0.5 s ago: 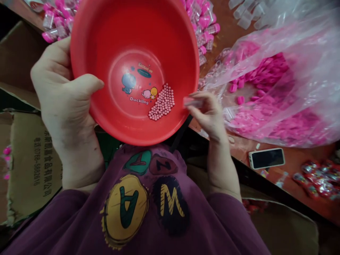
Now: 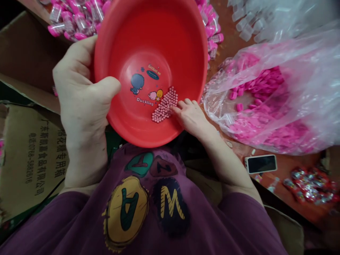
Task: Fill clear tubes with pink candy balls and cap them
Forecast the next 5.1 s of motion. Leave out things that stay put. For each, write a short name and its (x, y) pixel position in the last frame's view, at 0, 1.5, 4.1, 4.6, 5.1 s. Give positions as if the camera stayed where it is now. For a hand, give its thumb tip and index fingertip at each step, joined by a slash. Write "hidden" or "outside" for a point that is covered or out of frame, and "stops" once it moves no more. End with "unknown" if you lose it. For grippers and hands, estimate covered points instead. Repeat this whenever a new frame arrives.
red plastic basin: (151, 69) (144, 68) hidden hidden hidden
clear plastic tube: (175, 108) (158, 104) hidden hidden hidden
clear plastic tube: hidden hidden (228, 122) (216, 106) (167, 93)
left hand: (128, 81)/(121, 34) (117, 92)/(114, 36) unknown
right hand: (177, 111)/(172, 110) (159, 110)/(158, 96) (231, 126)/(228, 114) (206, 109)/(215, 98) (167, 87)/(167, 87)

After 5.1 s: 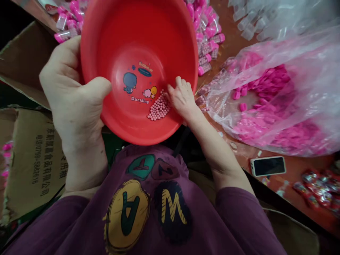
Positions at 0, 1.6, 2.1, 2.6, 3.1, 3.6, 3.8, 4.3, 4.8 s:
red plastic basin: hidden (143, 65) (132, 64) outside (71, 83) (78, 94) stops
clear plastic tube: (167, 95) (156, 101) (167, 99) (190, 98) (175, 109) (177, 111) (181, 110) (198, 109) (209, 111)
right hand: (167, 88)/(167, 88) (156, 107)/(154, 93) (163, 103)/(167, 87) (175, 103)/(194, 85) (168, 116)/(176, 100) (169, 115)/(178, 102) (174, 111)/(183, 99) (206, 118)/(210, 109) (235, 97)/(234, 97)

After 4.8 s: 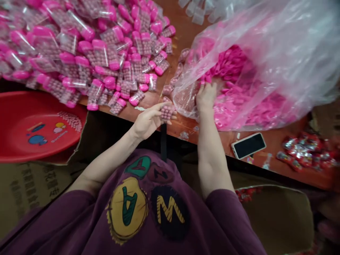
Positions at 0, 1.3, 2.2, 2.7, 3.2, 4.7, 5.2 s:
clear plastic tube: (167, 113) (185, 129) (183, 129) (184, 131) (186, 130) (187, 133) (187, 135)
pink tube cap: hidden (190, 123) (188, 121) (188, 123) (189, 123) (193, 128) (193, 130)
left hand: (162, 112)/(172, 105) (189, 131)/(192, 128) (188, 129)/(191, 128) (188, 130)/(192, 130) (189, 131)/(191, 132) (190, 132)/(193, 130) (193, 131)/(193, 130)
right hand: (201, 84)/(201, 84) (196, 130)/(193, 126) (193, 130)/(189, 123) (195, 132)/(189, 125) (195, 131)/(191, 127) (198, 126)/(195, 122) (178, 136)/(196, 126)

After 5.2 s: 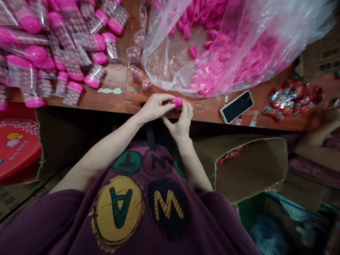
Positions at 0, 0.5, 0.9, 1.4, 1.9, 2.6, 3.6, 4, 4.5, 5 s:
clear plastic tube: (172, 110) (166, 110) (124, 97) (97, 23) hidden hidden hidden hidden hidden hidden
pink tube cap: (178, 103) (171, 101) (126, 88) (94, 6) hidden hidden hidden hidden hidden hidden
clear plastic tube: (147, 84) (147, 84) (147, 84) (147, 84) (147, 84) (149, 89) (155, 96) stops
pink tube cap: hidden hidden hidden hidden hidden (198, 39) (160, 86) (160, 86) (157, 90) (155, 91)
left hand: (178, 105)/(179, 103) (175, 104)/(174, 104) (129, 93)/(126, 86) (98, 17)/(92, 9) (120, 77)/(123, 76) (150, 89)/(151, 88) (154, 101)/(159, 94) stops
right hand: (163, 115)/(181, 98) (162, 116)/(174, 97) (141, 114)/(145, 89) (159, 96)/(154, 90) (164, 86)/(165, 70) (194, 46)/(183, 41) (163, 86)/(159, 81) (163, 86)/(159, 81) (159, 90)/(157, 84) (158, 92)/(155, 86)

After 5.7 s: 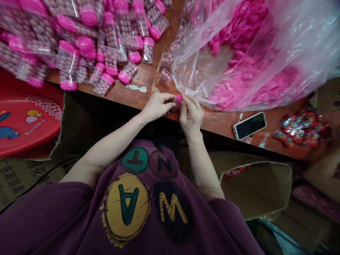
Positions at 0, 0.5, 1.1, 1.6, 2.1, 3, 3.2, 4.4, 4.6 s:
clear plastic tube: (175, 106) (180, 111) (177, 114) (163, 108) (139, 68) (168, 112) (180, 116) (139, 76) (139, 54)
pink tube cap: (178, 98) (185, 104) (179, 108) (168, 104) (139, 58) (171, 106) (183, 110) (139, 66) (134, 47)
left hand: (176, 104)/(180, 104) (176, 107)/(182, 104) (177, 110)/(182, 109) (162, 105)/(167, 104) (143, 74)/(144, 61) (161, 110)/(169, 107) (177, 113)/(182, 111) (141, 78)/(140, 71) (139, 71)/(133, 56)
right hand: (182, 102)/(176, 94) (214, 103)/(209, 89) (184, 90)/(176, 88) (193, 89)/(183, 84) (165, 80)/(164, 73) (185, 91)/(169, 89) (192, 94)/(179, 94) (171, 84)/(176, 78) (164, 80)/(165, 73)

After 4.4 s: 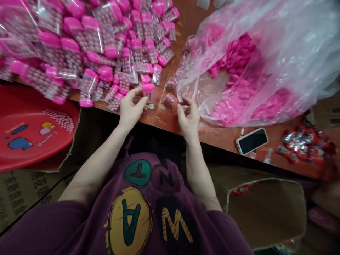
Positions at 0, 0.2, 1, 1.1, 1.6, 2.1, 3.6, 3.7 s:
clear plastic tube: (147, 96) (148, 79) (150, 88) stops
pink tube cap: (148, 88) (144, 73) (146, 81) stops
clear plastic tube: (169, 101) (172, 97) (179, 106) (178, 105) (179, 108) (177, 109) (173, 113) (173, 113)
pink tube cap: hidden hidden hidden (215, 72) (202, 108) (192, 112) (176, 106) (175, 106)
left hand: (148, 97)/(148, 91) (147, 92)/(143, 80) (179, 108)/(181, 107) (179, 108)/(181, 106) (178, 109)/(181, 108) (176, 111)/(180, 108) (173, 114)/(177, 114) (173, 114)/(177, 114)
right hand: (176, 103)/(180, 98) (169, 99)/(170, 93) (217, 74)/(218, 69) (213, 73)/(214, 68) (202, 109)/(204, 100) (189, 116)/(189, 112) (184, 109)/(179, 105) (183, 109)/(178, 105)

